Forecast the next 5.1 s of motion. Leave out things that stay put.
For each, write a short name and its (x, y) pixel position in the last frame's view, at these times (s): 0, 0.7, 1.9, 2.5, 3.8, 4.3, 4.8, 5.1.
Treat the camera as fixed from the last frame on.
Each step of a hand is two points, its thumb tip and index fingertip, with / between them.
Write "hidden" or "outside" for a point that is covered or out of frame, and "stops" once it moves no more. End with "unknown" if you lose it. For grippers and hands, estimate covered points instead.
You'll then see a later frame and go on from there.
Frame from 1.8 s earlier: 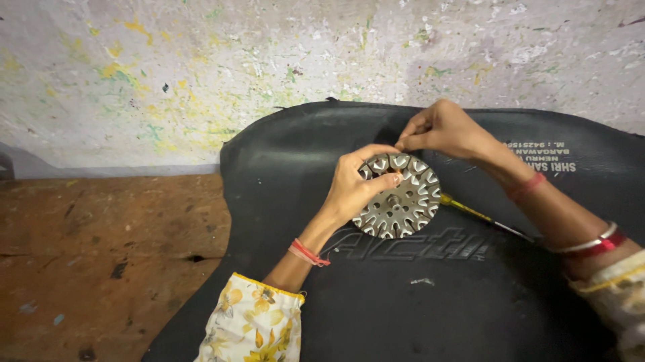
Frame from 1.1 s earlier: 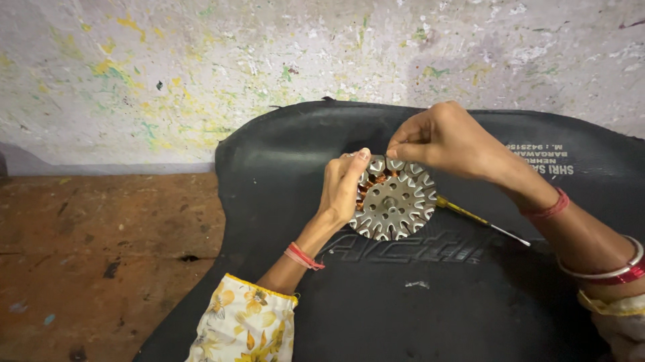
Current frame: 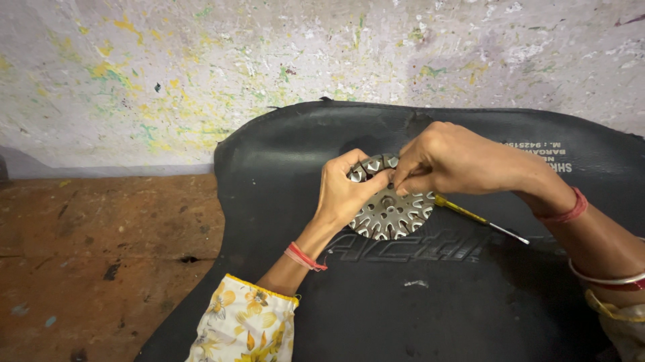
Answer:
left hand: (390, 172)/(376, 175) (394, 181)/(389, 170) (376, 165)/(392, 171) (358, 147)/(378, 148) (394, 181)/(391, 168) (385, 169)/(391, 157) (374, 156)/(377, 159) (380, 166)/(376, 147)
right hand: (401, 195)/(391, 185) (431, 209)/(418, 204) (394, 148)/(392, 147) (392, 155)/(386, 150) (418, 151)/(416, 145) (402, 148)/(398, 147) (398, 145)/(399, 144) (408, 147)/(406, 139)

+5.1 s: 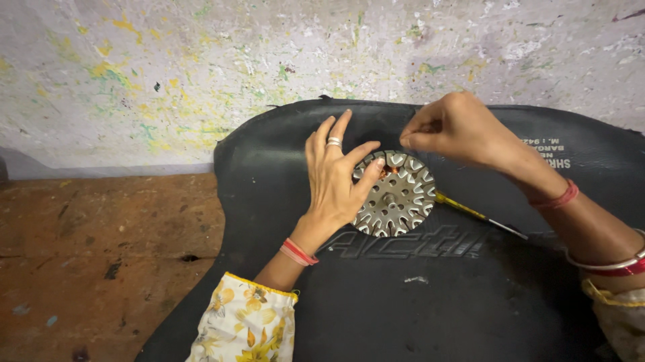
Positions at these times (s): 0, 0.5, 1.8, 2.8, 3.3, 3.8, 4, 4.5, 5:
left hand: (380, 163)/(375, 145) (372, 160)/(375, 153) (395, 176)/(392, 165) (392, 178)/(388, 168) (395, 180)/(390, 165) (380, 161)/(382, 141) (376, 156)/(379, 136) (375, 153)/(366, 140) (394, 174)/(388, 162)
right hand: (407, 145)/(406, 137) (400, 163)/(393, 155) (408, 143)/(406, 139) (418, 136)/(416, 133) (403, 146)/(400, 144) (407, 148)/(406, 145) (408, 147)/(407, 147) (416, 200)/(396, 198) (442, 205)/(427, 206)

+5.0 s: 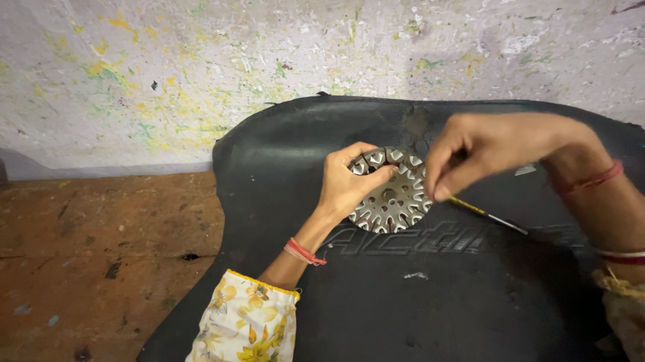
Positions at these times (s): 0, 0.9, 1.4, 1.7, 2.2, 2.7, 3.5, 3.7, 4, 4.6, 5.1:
left hand: (393, 169)/(387, 158) (386, 171)/(385, 129) (373, 157)/(373, 130) (364, 151)/(370, 132) (380, 156)/(372, 151) (394, 173)/(384, 154) (395, 172)/(391, 161) (389, 176)/(392, 151) (366, 156)/(386, 149) (375, 160)/(381, 164) (370, 156)/(388, 164)
right hand: (441, 200)/(426, 202) (402, 142)/(399, 142) (400, 138)/(404, 140) (395, 148)/(392, 146) (405, 181)/(395, 175) (428, 207)/(415, 204) (416, 139)/(415, 135) (402, 146)/(397, 143) (398, 151)/(394, 154) (473, 182)/(474, 189) (466, 107)/(465, 103)

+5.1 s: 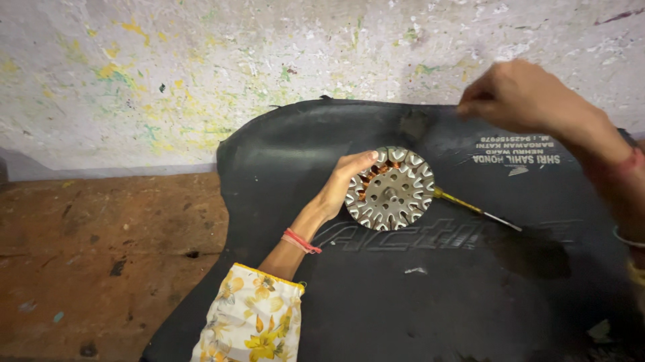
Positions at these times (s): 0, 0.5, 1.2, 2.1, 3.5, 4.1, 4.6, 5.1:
left hand: (371, 156)/(389, 164) (368, 159)/(390, 156) (349, 131)/(383, 143) (391, 169)/(384, 155) (377, 156)/(391, 149) (364, 147)/(385, 162) (365, 143)/(379, 150) (368, 149)/(386, 152)
right hand: (465, 108)/(463, 105) (411, 119)/(413, 115) (403, 159)/(400, 149) (431, 216)/(415, 210) (400, 141)/(395, 141) (397, 134)/(399, 134) (385, 145)/(387, 144) (393, 168)/(386, 160)

